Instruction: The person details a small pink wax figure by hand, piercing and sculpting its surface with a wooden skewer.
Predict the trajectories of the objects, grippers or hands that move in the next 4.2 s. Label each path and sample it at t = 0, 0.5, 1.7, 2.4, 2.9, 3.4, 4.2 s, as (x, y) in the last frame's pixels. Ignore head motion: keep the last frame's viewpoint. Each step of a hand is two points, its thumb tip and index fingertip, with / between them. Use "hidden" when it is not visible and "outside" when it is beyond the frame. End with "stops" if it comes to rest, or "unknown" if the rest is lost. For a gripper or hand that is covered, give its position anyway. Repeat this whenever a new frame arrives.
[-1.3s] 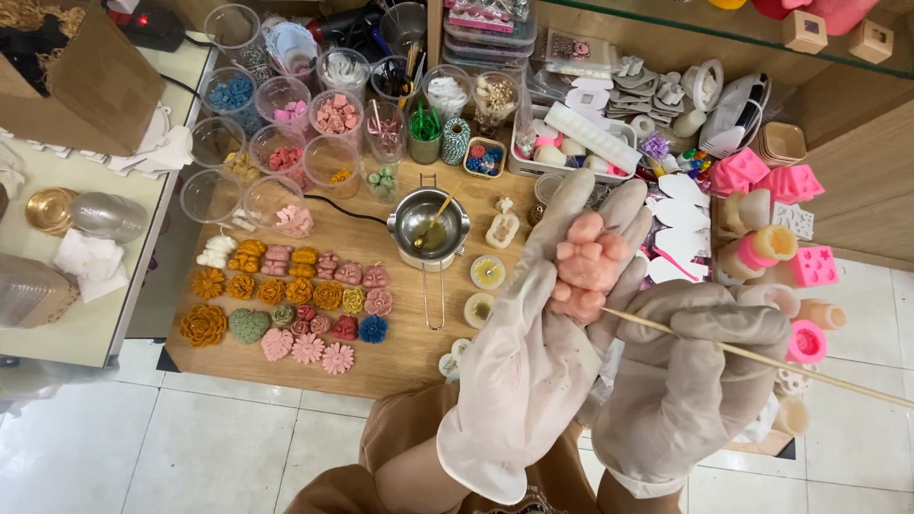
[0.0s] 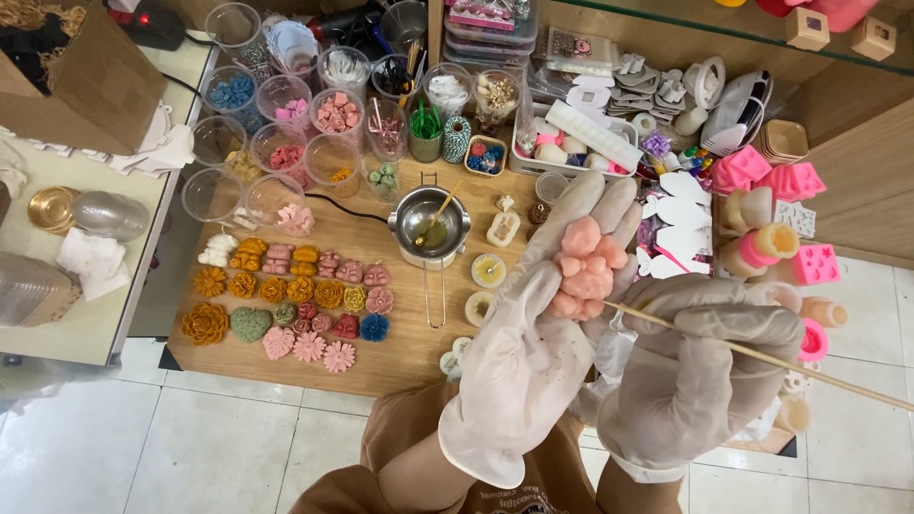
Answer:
pink wax bear figure: (586, 268) (584, 267) (585, 266) (525, 210) (481, 211) (470, 243) (528, 332)
wooden skewer: (758, 356) (759, 359) (767, 357) (701, 300) (616, 332) (596, 406) (606, 346)
left hand: (544, 274)/(595, 236) (542, 277)/(590, 234) (541, 269)/(592, 229) (433, 193)/(527, 149) (405, 204)/(472, 152) (395, 229)/(471, 189) (440, 314)/(531, 331)
right hand: (701, 323)/(707, 331) (688, 317)/(700, 321) (697, 324)/(695, 324) (642, 281)/(644, 276) (546, 314)/(534, 309) (571, 361)/(559, 348) (541, 336)/(557, 304)

